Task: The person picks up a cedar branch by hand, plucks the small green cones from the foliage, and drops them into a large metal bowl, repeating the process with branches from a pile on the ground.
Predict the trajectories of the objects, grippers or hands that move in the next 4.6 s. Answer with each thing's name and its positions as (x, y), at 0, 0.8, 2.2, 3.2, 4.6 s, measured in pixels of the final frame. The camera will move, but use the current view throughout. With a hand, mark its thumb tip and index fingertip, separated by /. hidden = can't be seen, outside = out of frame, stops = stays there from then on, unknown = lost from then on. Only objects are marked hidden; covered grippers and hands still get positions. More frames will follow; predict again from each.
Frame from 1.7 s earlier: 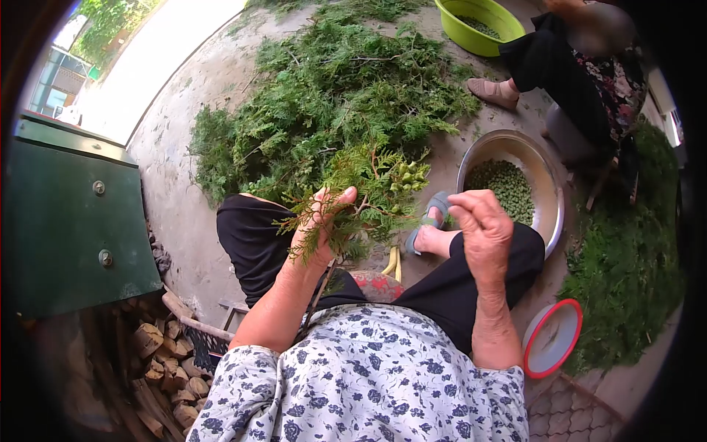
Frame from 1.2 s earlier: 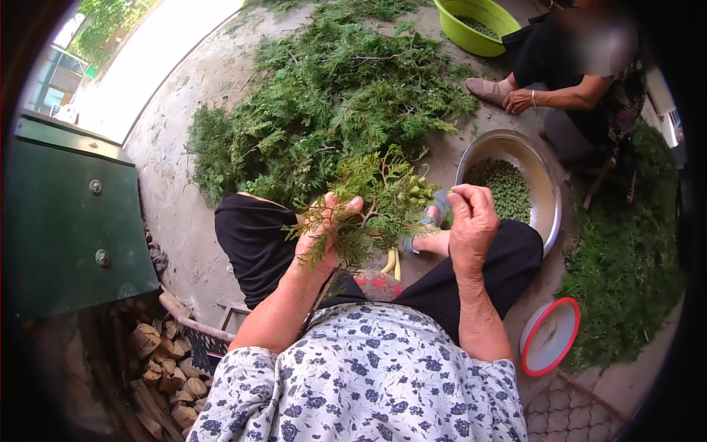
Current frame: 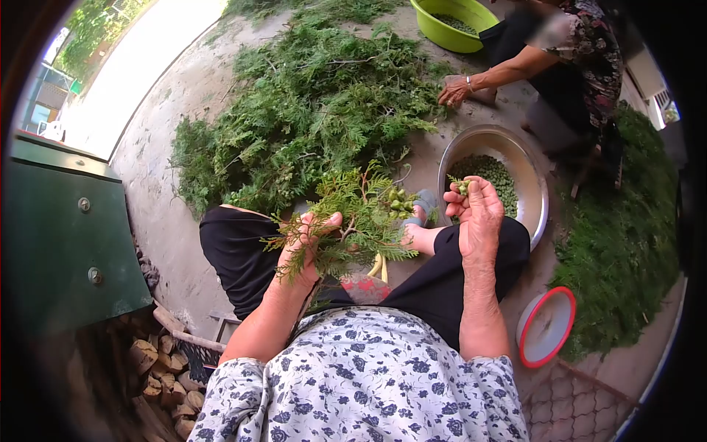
cedar branch: (348, 224) (358, 210) (316, 187) (316, 90) (327, 77)
handful of green cones: (463, 188) (453, 177) hidden hidden hidden
left hand: (320, 216)/(325, 213) (348, 209)/(350, 181) (317, 167)/(317, 150) (308, 64)/(312, 66) (340, 63)/(340, 63)
right hand: (473, 181)/(465, 179) (460, 175)/(454, 165) (332, 164)/(340, 136) (322, 60)/(323, 65) (361, 44)/(362, 47)

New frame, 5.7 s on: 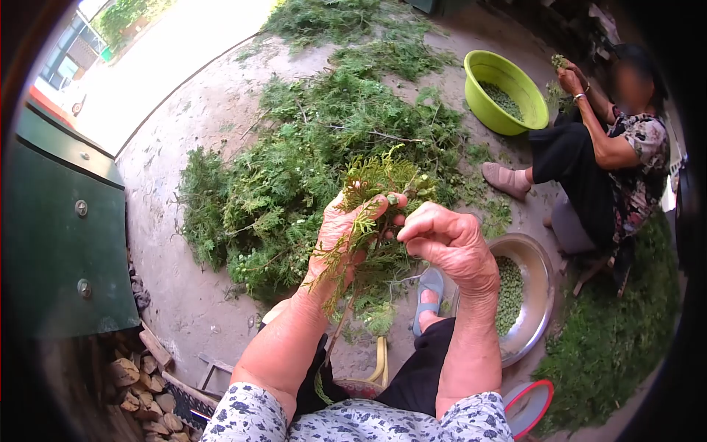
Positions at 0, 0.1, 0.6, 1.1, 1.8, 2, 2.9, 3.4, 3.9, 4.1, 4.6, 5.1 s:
cedar branch: (373, 221) (377, 222) (383, 227) (375, 229) (346, 217) (354, 222) (384, 223) (378, 241) (372, 237) (365, 239) (373, 241) (377, 240)
left hand: (385, 196)/(386, 191) (388, 200)/(390, 193) (395, 205)/(397, 203) (387, 195)/(389, 203) (302, 178)/(327, 181) (314, 182)/(339, 185) (362, 187)/(343, 150) (377, 205)/(379, 205) (363, 194)/(364, 192) (361, 189)/(361, 190) (376, 200)/(377, 208) (379, 205)/(381, 198)
right hand: (407, 246)/(405, 236) (410, 225)/(414, 195) (404, 207)/(409, 200) (405, 206)/(407, 197) (434, 196)/(422, 205) (399, 208)/(389, 215) (406, 206)/(405, 196) (400, 210)/(393, 210) (392, 215)/(394, 206) (383, 248)/(380, 234) (383, 218)/(381, 210) (388, 208)/(394, 198)

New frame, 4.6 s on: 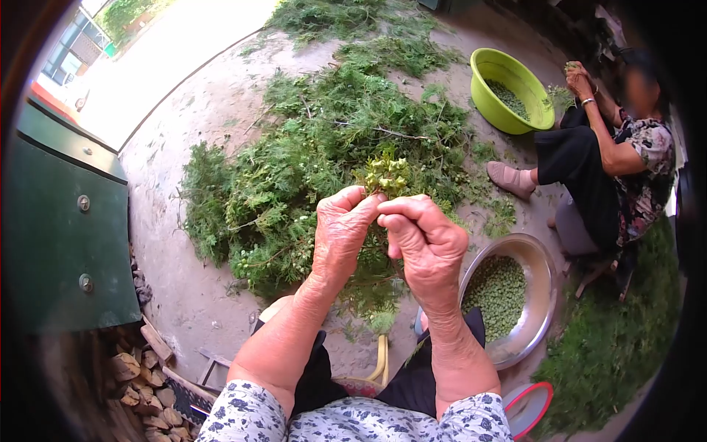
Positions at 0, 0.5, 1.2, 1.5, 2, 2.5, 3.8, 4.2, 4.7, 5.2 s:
cedar branch: (377, 241) (380, 240) (379, 240) (383, 239) (387, 243) (383, 240) (375, 251) (377, 243) (393, 243) (393, 242)
left hand: (381, 198)/(381, 207) (383, 204)/(385, 197) (377, 198)/(377, 201) (386, 204)/(387, 206) (391, 202)/(395, 198) (381, 198)/(383, 193) (382, 209)/(381, 210) (370, 201)/(378, 191) (385, 211)/(384, 209) (380, 205)/(384, 199)
right hand: (387, 219)/(385, 210) (393, 207)/(399, 197) (428, 198)/(426, 185) (427, 193)/(427, 183) (418, 193)/(416, 194) (431, 190)/(428, 189) (424, 205)/(408, 210) (436, 199)/(420, 194) (422, 192)/(425, 186) (411, 201)/(409, 184)

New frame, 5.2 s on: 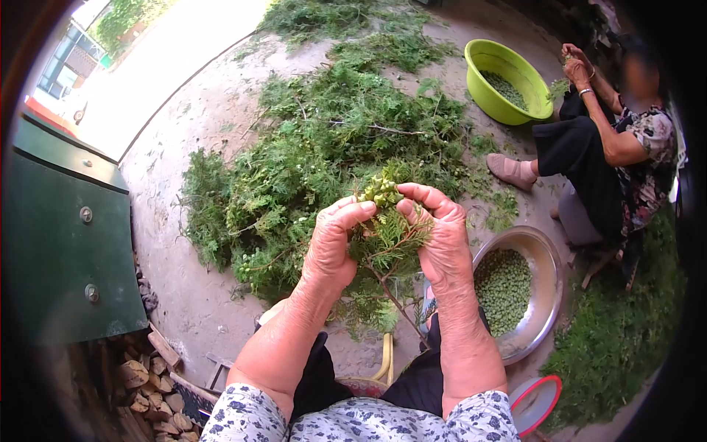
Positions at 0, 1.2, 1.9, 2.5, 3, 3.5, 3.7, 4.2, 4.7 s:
cedar branch: (386, 243) (386, 245) (404, 246) (399, 261) (395, 264) (397, 269) stops
left hand: (370, 206)/(375, 199) (372, 213)/(381, 201) (385, 210)/(389, 203) (409, 222)/(411, 222) (406, 222)/(408, 225) (411, 232)/(407, 225) (411, 233)/(413, 224) (409, 228)/(415, 219) (403, 238)/(400, 230)
right hand: (402, 200)/(400, 183) (439, 187)/(425, 187) (558, 259)/(552, 264) (428, 219)/(425, 209) (433, 222)/(424, 218) (429, 219)/(420, 223) (437, 215)/(423, 221) (416, 227)/(411, 214) (409, 228)/(403, 211)

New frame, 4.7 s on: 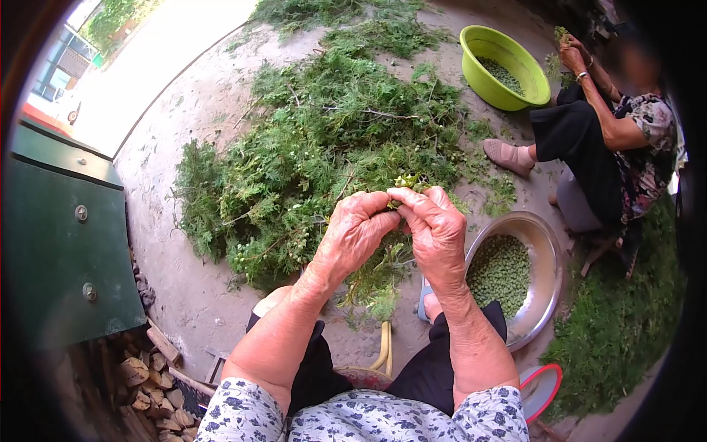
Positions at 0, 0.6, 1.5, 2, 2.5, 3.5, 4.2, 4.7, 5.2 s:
cedar branch: (387, 252) (380, 242) (389, 254) (393, 264) (389, 256) (388, 262) (379, 262) (382, 262) (376, 266)
handful of green cones: hidden (425, 213) (443, 198) (451, 191) hidden hidden hidden hidden (434, 206)
left hand: (398, 219)/(395, 211) (389, 197)/(380, 215) (410, 211)/(405, 226) (415, 223)/(399, 244) (403, 218)/(385, 230) (397, 220)/(387, 236) (397, 211)/(386, 225) (395, 206)/(385, 213) (391, 200)/(386, 213)
right hand: (403, 209)/(397, 191) (436, 194)/(430, 198) (439, 191)/(425, 196) (465, 183)/(452, 189) (431, 194)/(428, 185) (425, 200)/(411, 183) (405, 214)/(403, 195) (411, 200)/(411, 190) (444, 190)/(435, 184)

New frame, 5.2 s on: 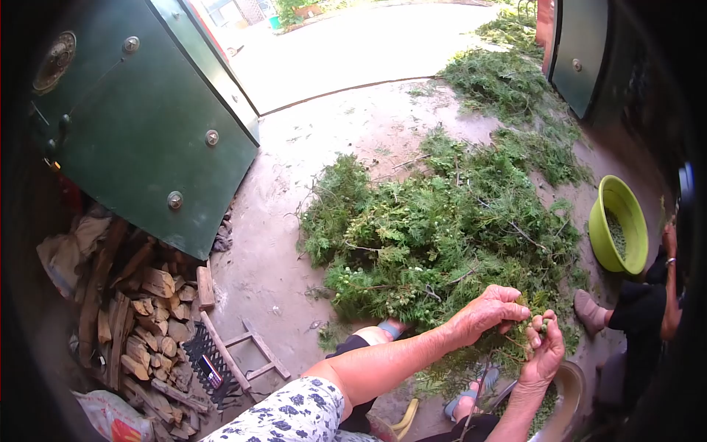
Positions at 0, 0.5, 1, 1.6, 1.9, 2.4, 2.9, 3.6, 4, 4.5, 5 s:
cedar branch: (492, 351) (496, 299) (500, 289) (496, 302) (506, 277) (501, 270) (430, 382) hidden hidden hidden hidden
handful of green cones: (541, 328) (576, 379) hidden hidden hidden hidden hidden hidden hidden hidden hidden
left hand: (527, 312)/(518, 319) (472, 235)/(471, 238) (459, 229)/(458, 234) (477, 243)/(476, 247) (463, 235)/(461, 233) (438, 227)/(437, 224) (414, 221)/(417, 217) (403, 214)/(404, 211) (380, 205)/(385, 207) (373, 202)/(377, 205) (374, 203)/(378, 202)
right hand: (554, 320)/(549, 314) (582, 375)/(582, 370) (581, 396)/(574, 398) (546, 341)/(549, 333) (543, 340)/(544, 333) (532, 333)/(528, 331) (478, 391)/(479, 389) (456, 289)/(454, 284) (453, 330)/(453, 327) (449, 311)/(448, 308) (429, 293)/(429, 296)

